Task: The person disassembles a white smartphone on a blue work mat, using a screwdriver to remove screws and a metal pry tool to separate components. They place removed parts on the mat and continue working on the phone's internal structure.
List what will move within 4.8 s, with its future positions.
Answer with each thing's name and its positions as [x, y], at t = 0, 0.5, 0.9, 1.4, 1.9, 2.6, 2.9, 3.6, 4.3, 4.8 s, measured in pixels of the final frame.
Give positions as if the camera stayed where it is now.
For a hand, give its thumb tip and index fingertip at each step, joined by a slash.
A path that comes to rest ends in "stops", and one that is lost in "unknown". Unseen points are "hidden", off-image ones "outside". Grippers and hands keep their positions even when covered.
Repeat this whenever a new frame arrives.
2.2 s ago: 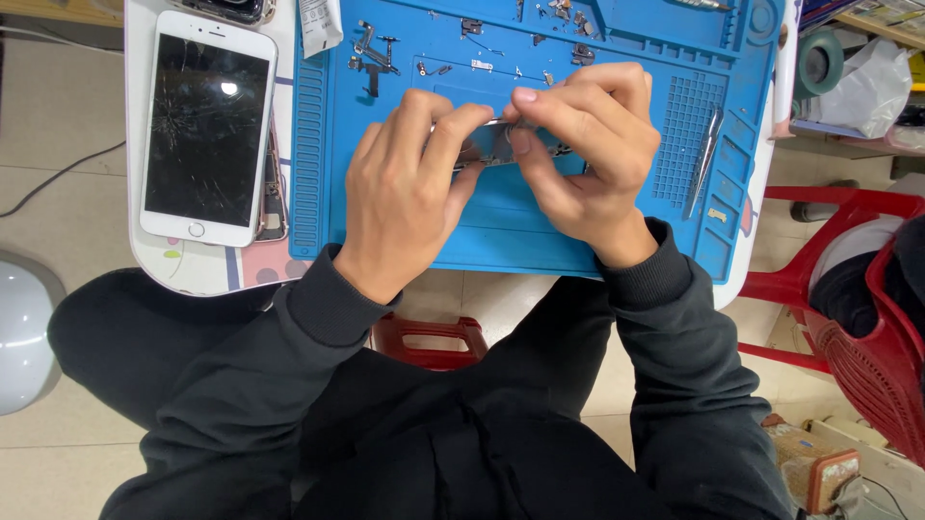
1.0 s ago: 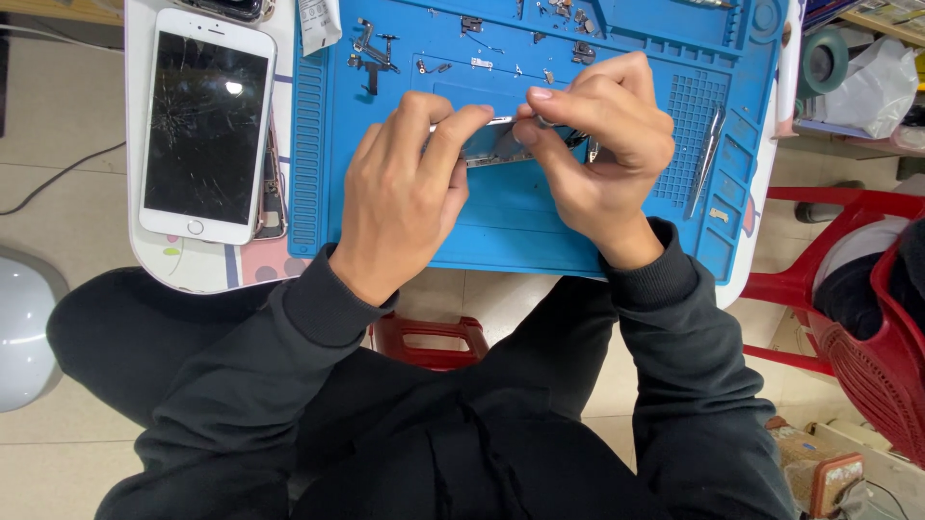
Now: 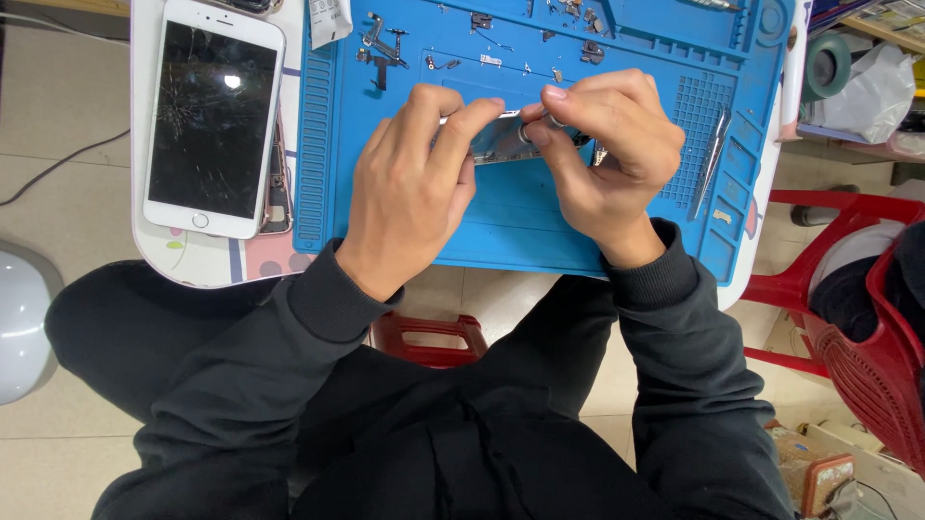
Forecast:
white phone screen assembly: [503, 137] [502, 139] [502, 139] [501, 138] [502, 137] [511, 135] [523, 133] [529, 132] [536, 137] [540, 142]
silver precision screwdriver: [530, 130] [522, 137] [532, 131] [529, 136] [532, 129] [577, 123] [729, 67] [786, 20] [687, 19] [697, 22]
left hand: [447, 147]/[490, 108] [448, 140]/[491, 109] [448, 139]/[489, 111] [446, 144]/[490, 108] [447, 140]/[489, 106] [450, 142]/[490, 107] [470, 150]/[490, 105] [469, 147]/[493, 107] [469, 143]/[498, 109] [484, 143]/[499, 119]
right hand: [532, 110]/[546, 101] [525, 114]/[530, 101] [541, 114]/[550, 97] [533, 120]/[543, 103] [539, 104]/[547, 92] [613, 96]/[631, 68] [810, 44]/[866, 2] outside [680, 14]/outside [716, 148]/[730, 142]

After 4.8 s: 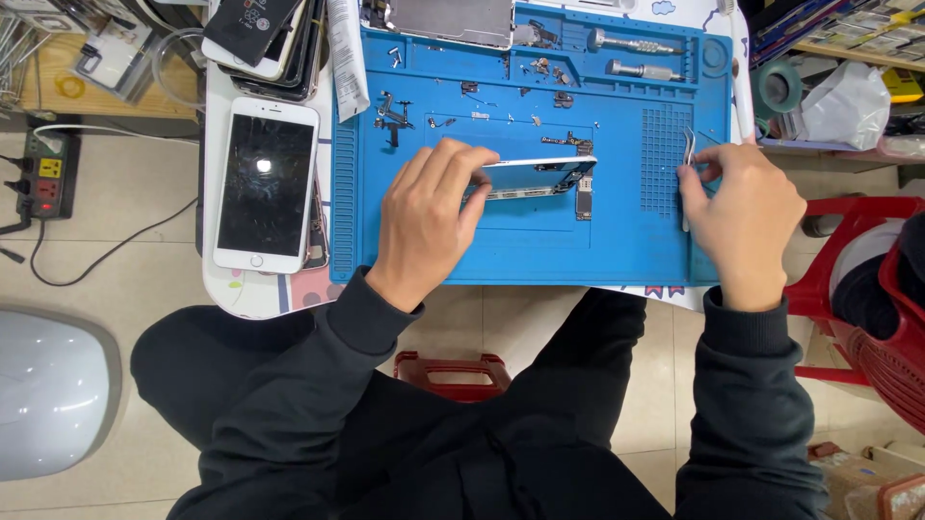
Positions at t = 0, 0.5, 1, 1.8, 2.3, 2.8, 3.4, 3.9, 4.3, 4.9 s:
white phone screen assembly: [526, 176] [528, 190] [525, 196] [522, 200] [517, 186] stops
curved metal tweezers: [688, 179] [678, 164] [503, 12] [445, 30] [573, 8] [589, 200] [607, 211] [571, 256] stops
left hand: [482, 183]/[490, 161] [503, 187]/[496, 175] [514, 198]/[492, 185] [487, 181]/[506, 181] [463, 190]/[497, 207] [508, 201]/[502, 203] stops
right hand: [686, 168]/[697, 161] [685, 129]/[697, 114] [491, 39]/[484, 44] [437, 44]/[440, 62] [566, 25]/[557, 28] [566, 201]/[556, 207] [578, 215]/[567, 214] [539, 237]/[534, 237] stops

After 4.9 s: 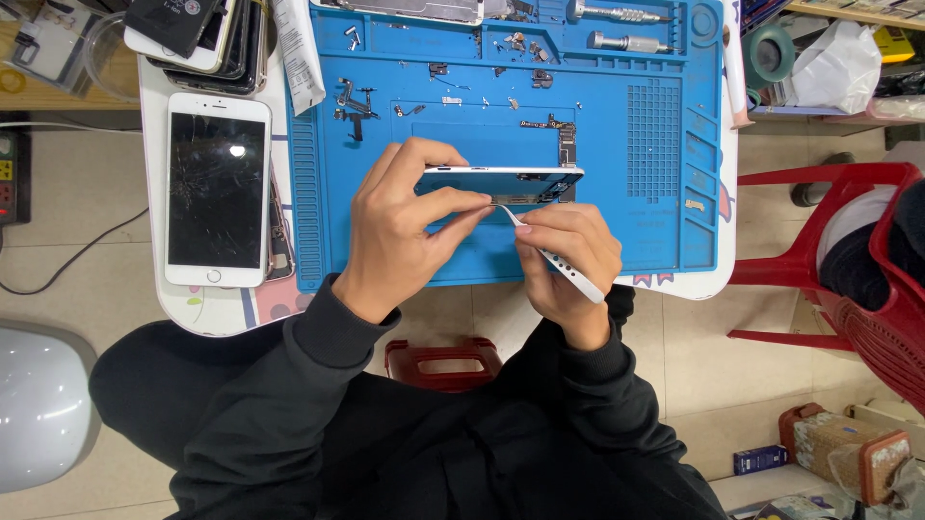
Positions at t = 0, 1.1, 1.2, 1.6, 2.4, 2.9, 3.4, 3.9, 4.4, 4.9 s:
curved metal tweezers: [552, 256] [535, 219] [534, 218] [533, 219] [538, 217] [536, 219] [567, 239] [633, 189] [614, 188] [614, 188]
left hand: [485, 193]/[483, 203] [464, 182]/[485, 173] [464, 182]/[485, 173] [464, 180]/[485, 175] [463, 179]/[486, 172] [465, 181]/[486, 172] [462, 180]/[484, 169] [455, 186]/[480, 153] [454, 192]/[455, 160] [453, 185]/[447, 157]
right hand: [521, 234]/[515, 233] [501, 205]/[498, 208] [501, 205]/[498, 208] [500, 205]/[498, 208] [504, 205]/[501, 208] [502, 206]/[500, 208] [530, 229]/[531, 221] [632, 187]/[620, 162] [678, 97]/[658, 79] [618, 53]/[623, 49]

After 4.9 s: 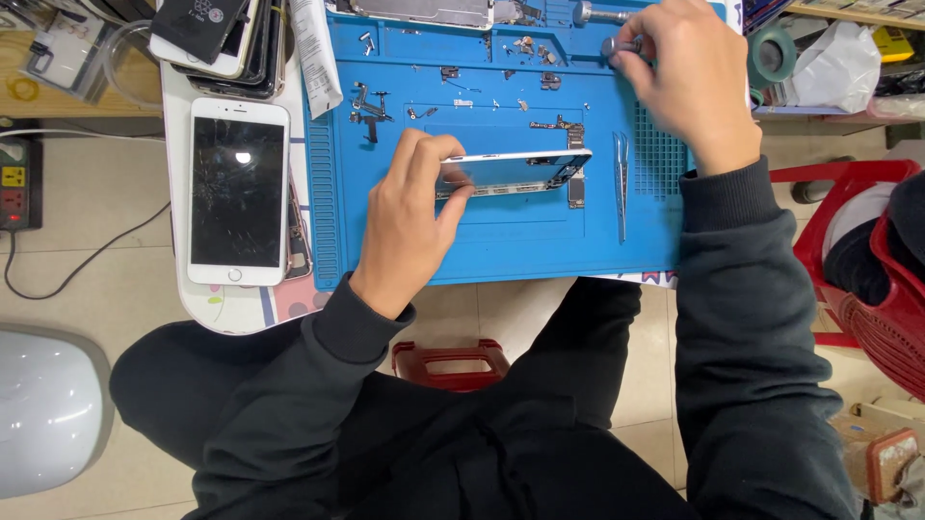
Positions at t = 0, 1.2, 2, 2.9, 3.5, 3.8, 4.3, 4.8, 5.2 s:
white phone screen assembly: [513, 172] [490, 169] stops
silver precision screwdriver: [633, 46] [511, 178] [514, 157] [508, 159] stops
left hand: [465, 185]/[459, 157] [462, 189]/[475, 133] [457, 189]/[467, 141] stops
right hand: [623, 55]/[629, 51] [505, 162]/[519, 155] [521, 138]/[534, 139] stops

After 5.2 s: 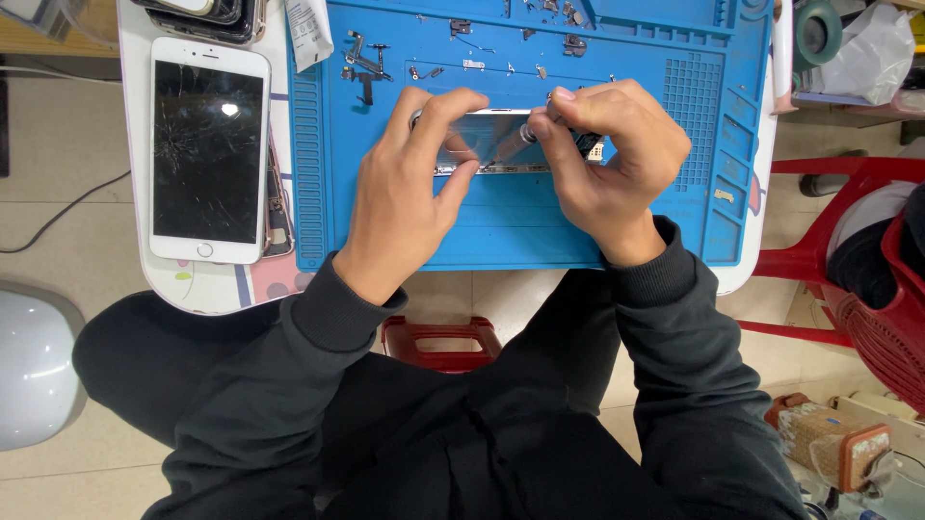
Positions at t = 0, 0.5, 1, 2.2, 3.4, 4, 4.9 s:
white phone screen assembly: [502, 140] [500, 140] [503, 143] [507, 151] [516, 156] stops
silver precision screwdriver: [530, 133] [530, 132] [528, 136] [564, 129] [582, 123] stops
left hand: [463, 162]/[479, 107] [462, 162]/[481, 107] [471, 163]/[480, 112] [460, 156]/[494, 115] [513, 174]/[499, 176] stops
right hand: [539, 107]/[555, 110] [538, 106]/[554, 107] [537, 108]/[554, 111] [601, 85]/[619, 73] [632, 89]/[648, 80] [635, 94]/[652, 85] [630, 101]/[652, 96]

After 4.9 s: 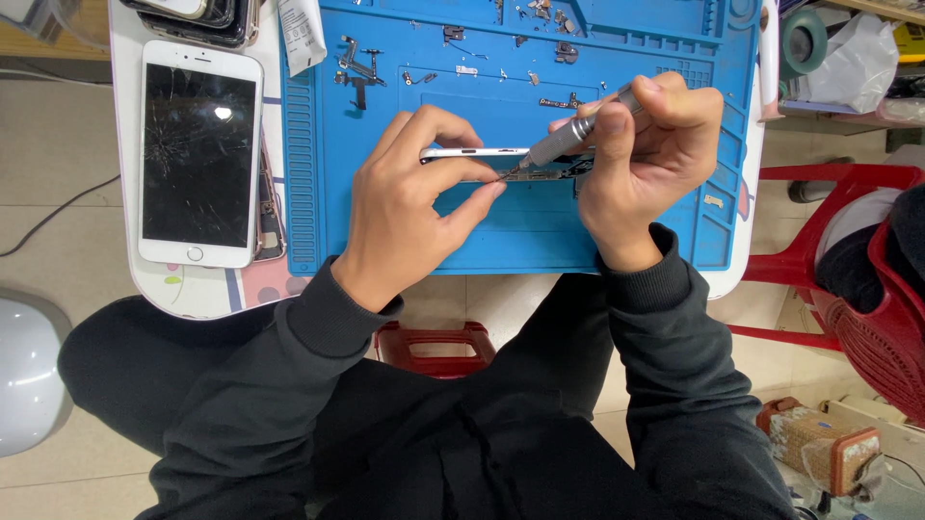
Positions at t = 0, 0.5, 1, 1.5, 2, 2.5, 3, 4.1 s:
silver precision screwdriver: [574, 131] [572, 132] [576, 131] [542, 141] [526, 142] [524, 142] [512, 140] [512, 145]
left hand: [501, 176]/[488, 182] [500, 177]/[488, 183] [509, 190]/[492, 173] [462, 178]/[469, 181] [454, 177]/[461, 186] stops
right hand: [619, 108]/[640, 102] [617, 110]/[637, 101] [618, 110]/[642, 99] [565, 115]/[585, 115] [542, 114]/[554, 120] [539, 114]/[552, 118] [535, 116]/[536, 109] [515, 122]/[533, 121]

